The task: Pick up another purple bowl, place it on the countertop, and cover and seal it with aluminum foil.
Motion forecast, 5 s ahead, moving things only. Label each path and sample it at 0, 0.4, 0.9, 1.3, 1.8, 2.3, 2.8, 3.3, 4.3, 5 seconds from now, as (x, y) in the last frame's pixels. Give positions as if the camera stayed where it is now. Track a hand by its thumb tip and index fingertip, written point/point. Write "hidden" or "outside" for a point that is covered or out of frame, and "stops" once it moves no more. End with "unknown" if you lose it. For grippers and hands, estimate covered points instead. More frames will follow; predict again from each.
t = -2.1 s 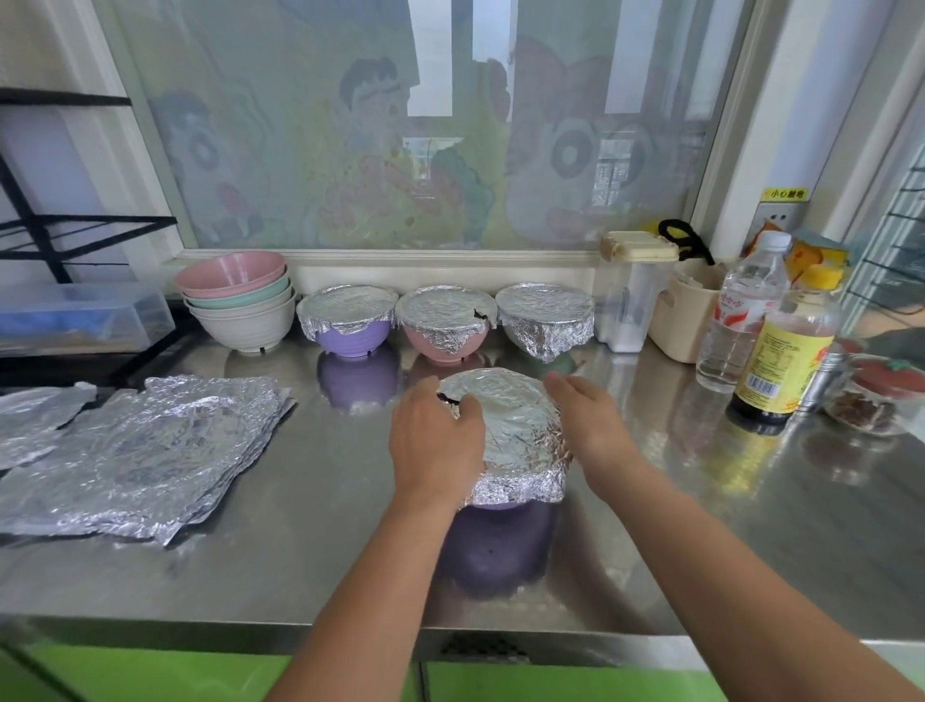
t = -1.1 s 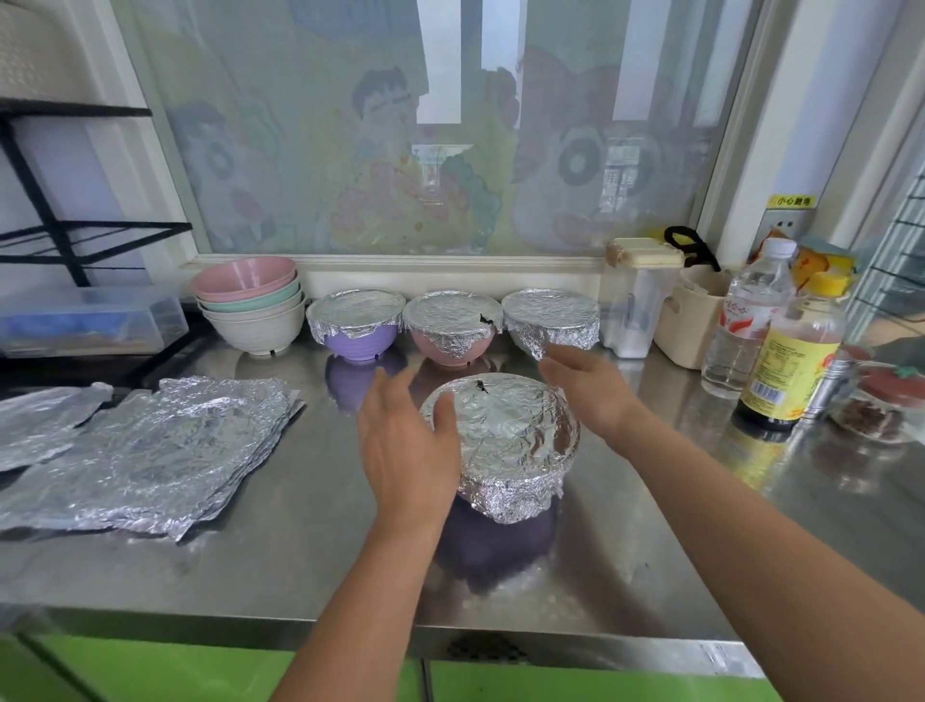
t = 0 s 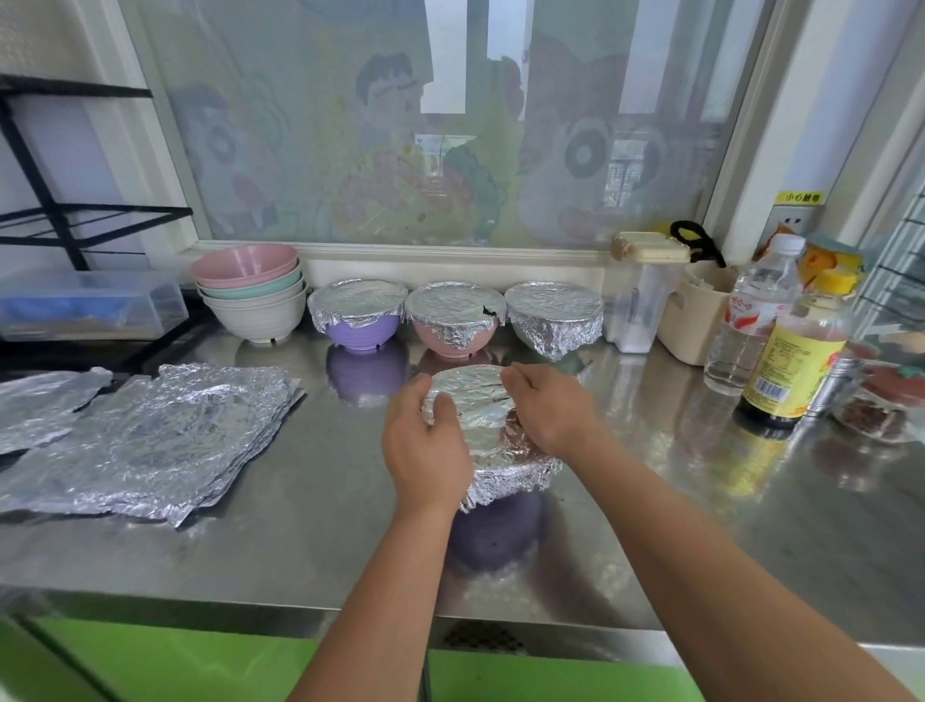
purple bowl covered with foil: (491, 434) (490, 429) (496, 429) (496, 427) (495, 425) (490, 423) (491, 422) (489, 424) (482, 415) (485, 413)
left hand: (445, 393)/(433, 378) (424, 377)/(435, 397) (403, 372)/(418, 368) (447, 407)/(407, 386) (444, 392)/(404, 382) (407, 383)/(396, 373) (424, 392)/(408, 383) (406, 393)/(375, 388) (432, 397)/(401, 394) (413, 387)/(396, 384)
right hand: (508, 367)/(521, 405) (519, 359)/(528, 369) (557, 379)/(541, 383) (531, 368)/(519, 370) (526, 366)/(515, 381) (541, 349)/(534, 364) (524, 366)/(516, 365) (527, 344)/(518, 338) (489, 351)/(484, 359) (510, 342)/(499, 345)

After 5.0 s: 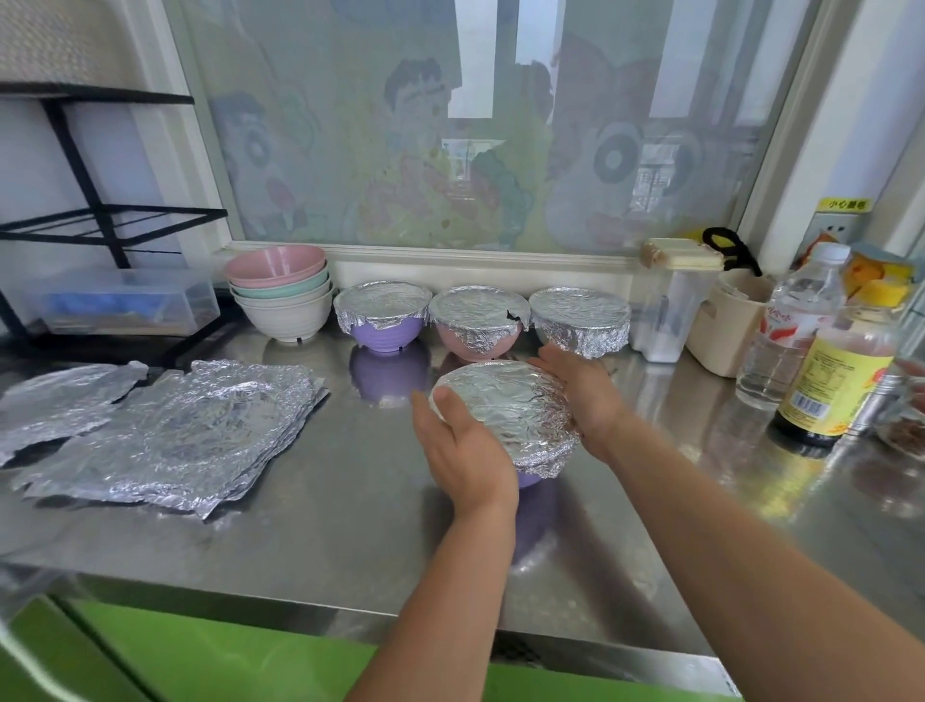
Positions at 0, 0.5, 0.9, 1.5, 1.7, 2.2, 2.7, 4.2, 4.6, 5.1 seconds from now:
left hand: (436, 391)/(418, 387) (475, 392)/(474, 365) (518, 463)/(521, 461) (510, 462)/(514, 444) (532, 463)/(527, 461) (515, 468)/(510, 463) (523, 473)/(516, 466) (536, 481)/(523, 464) (506, 474)/(498, 461) (497, 468)/(490, 458)
right hand: (534, 348)/(523, 351) (553, 395)/(545, 381) (532, 463)/(526, 455) (540, 449)/(534, 448) (537, 455)/(530, 453) (532, 461)/(527, 458) (530, 462)/(531, 458) (545, 451)/(548, 454) (548, 449)/(549, 450) (543, 450)/(541, 452)

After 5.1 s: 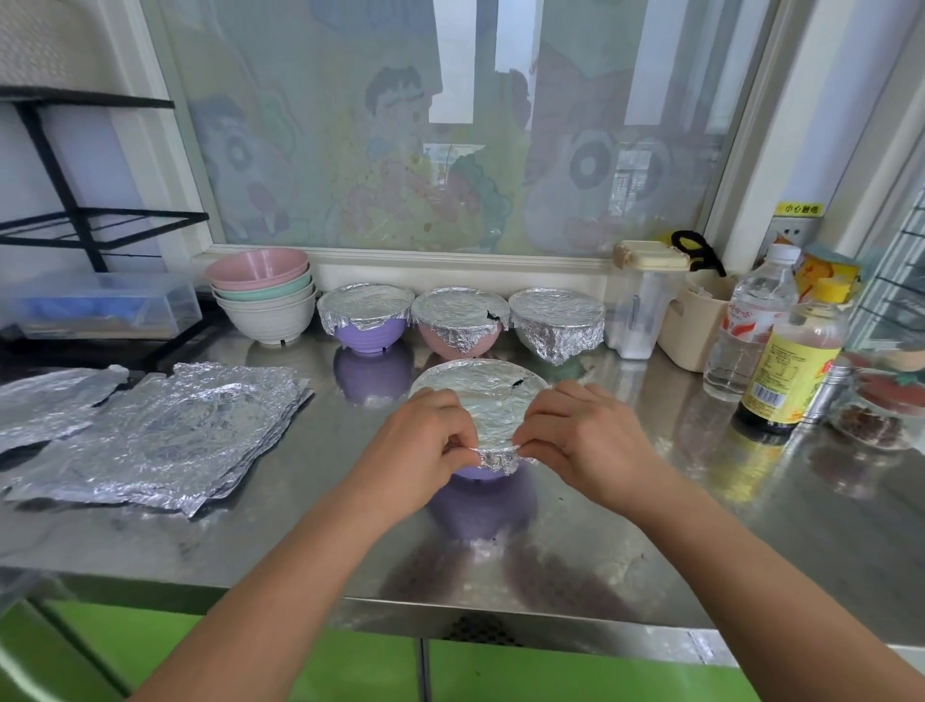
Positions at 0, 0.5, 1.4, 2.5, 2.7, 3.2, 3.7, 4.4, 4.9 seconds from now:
left hand: (478, 458)/(471, 449) (468, 457)/(465, 448) (485, 459)/(480, 453) (472, 461)/(463, 455) (460, 459)/(453, 454) (478, 461)/(471, 459) (490, 460)/(487, 462) (475, 461)/(473, 461) (477, 457)/(469, 464)
right hand: (520, 439)/(519, 442) (513, 445)/(519, 447) (514, 452)/(519, 446) (507, 451)/(507, 442) (510, 443)/(509, 442) (497, 446)/(498, 445) (506, 456)/(506, 447) (525, 452)/(519, 442) (521, 445)/(517, 439)

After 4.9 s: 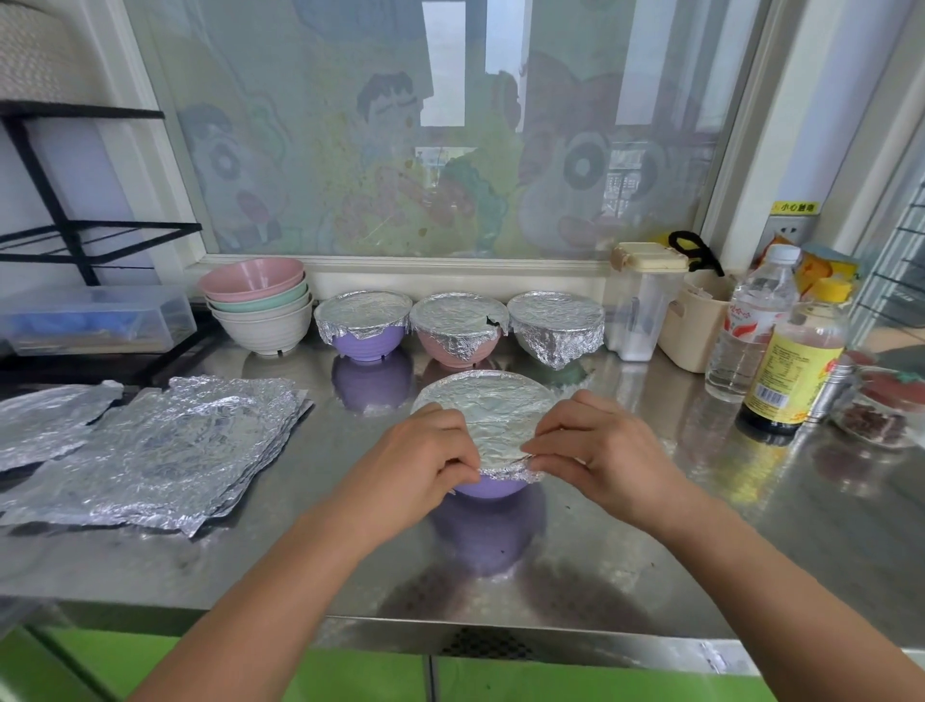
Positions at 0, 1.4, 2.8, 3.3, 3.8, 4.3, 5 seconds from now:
left hand: (483, 469)/(474, 476) (499, 476)/(490, 474) (505, 488)/(490, 470) (507, 481)/(487, 475) (522, 480)/(504, 472) (506, 478)/(489, 473) (469, 482)/(459, 466)
right hand: (527, 455)/(522, 449) (523, 473)/(523, 463) (536, 467)/(541, 463) (547, 456)/(545, 455) (527, 463)/(534, 466) (540, 457)/(540, 456) (525, 453)/(526, 452)

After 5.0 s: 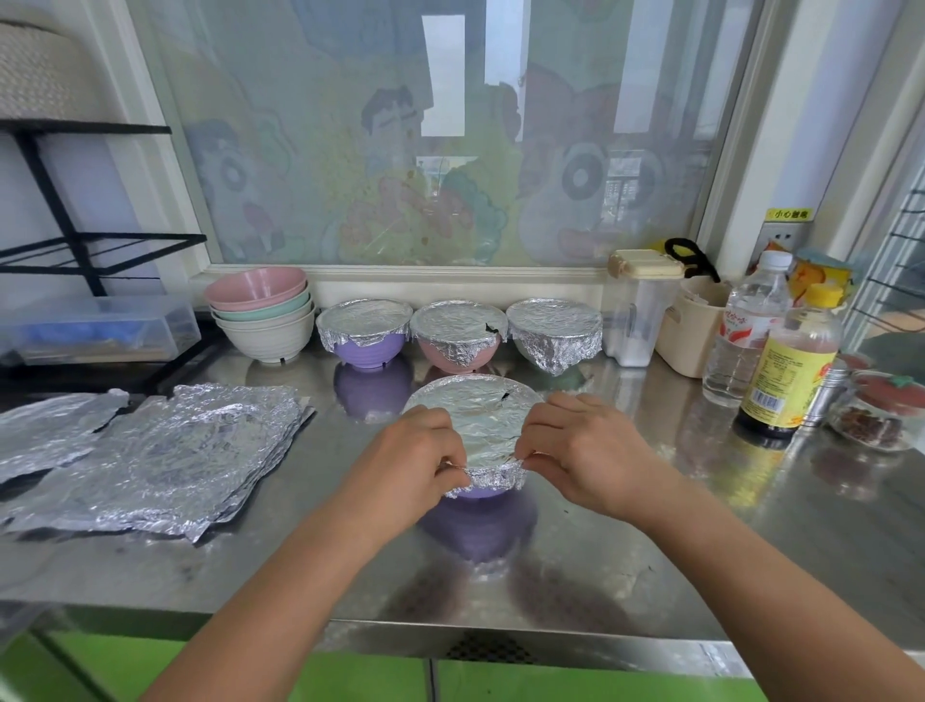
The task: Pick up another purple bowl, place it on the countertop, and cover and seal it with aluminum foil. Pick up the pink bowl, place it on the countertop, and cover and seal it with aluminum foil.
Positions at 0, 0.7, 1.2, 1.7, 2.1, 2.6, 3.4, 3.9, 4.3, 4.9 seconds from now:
purple bowl covered with foil: (477, 434) (479, 433) (479, 432) (483, 429) (597, 387) (648, 372) stops
left hand: (468, 487)/(458, 471) (471, 479)/(459, 469) (467, 465)/(449, 434) (481, 480)/(449, 405) (586, 424)/(568, 350) (641, 396)/(607, 332) (560, 391)/(524, 352) (252, 389)/(232, 361) (208, 341)/(191, 322) (207, 359)/(193, 347)
right hand: (522, 457)/(523, 456) (524, 454)/(523, 453) (523, 452)/(523, 402) (530, 467)/(535, 381) (638, 419)/(639, 362) (683, 393)/(690, 356) (630, 391)/(656, 364) (355, 366)/(370, 350) (284, 312)/(291, 293) (266, 294)/(275, 294)

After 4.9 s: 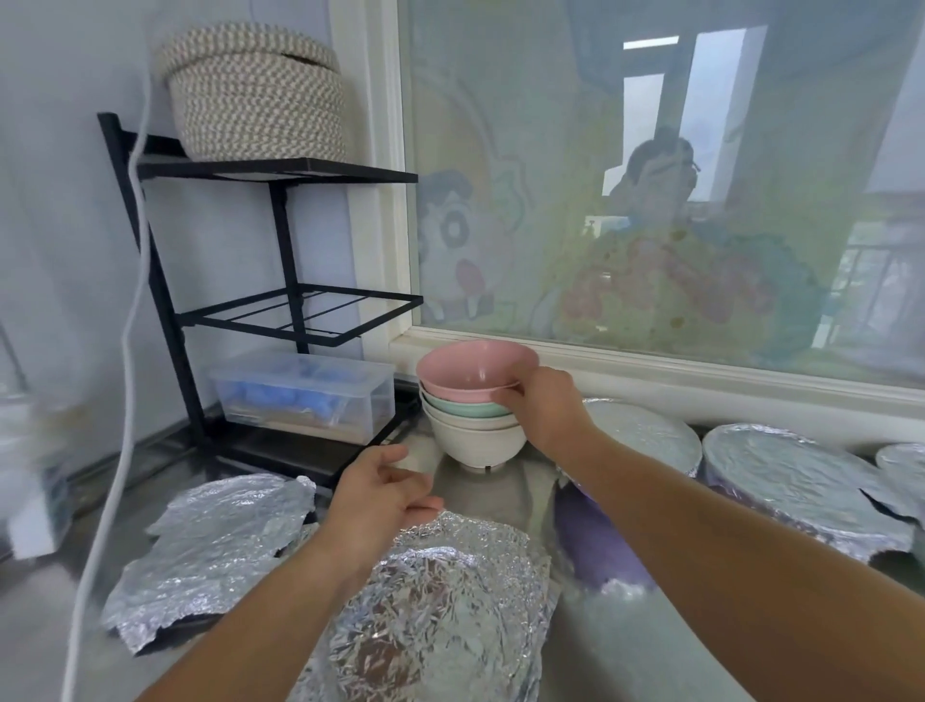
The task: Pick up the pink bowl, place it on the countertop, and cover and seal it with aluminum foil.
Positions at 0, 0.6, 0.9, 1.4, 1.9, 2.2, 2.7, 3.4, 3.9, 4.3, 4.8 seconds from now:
pink bowl with food: (477, 372) (541, 358) (748, 597) outside outside outside stops
aluminum foil sheet: (426, 615) (426, 615) (426, 615) (426, 615) (426, 615) (426, 615) (426, 615) (416, 631) (427, 596) (522, 586) outside
left hand: (428, 482)/(407, 454) (421, 404)/(435, 413) (643, 558)/(681, 567) outside outside outside (357, 663)/(368, 654) (344, 691)/(295, 574) (322, 646)/(270, 562) (396, 652)/(377, 618) outside
right hand: (499, 388)/(505, 385) (627, 385)/(629, 380) outside outside outside outside outside (497, 538)/(513, 493) (508, 499)/(529, 498) (683, 553)/(669, 536) outside

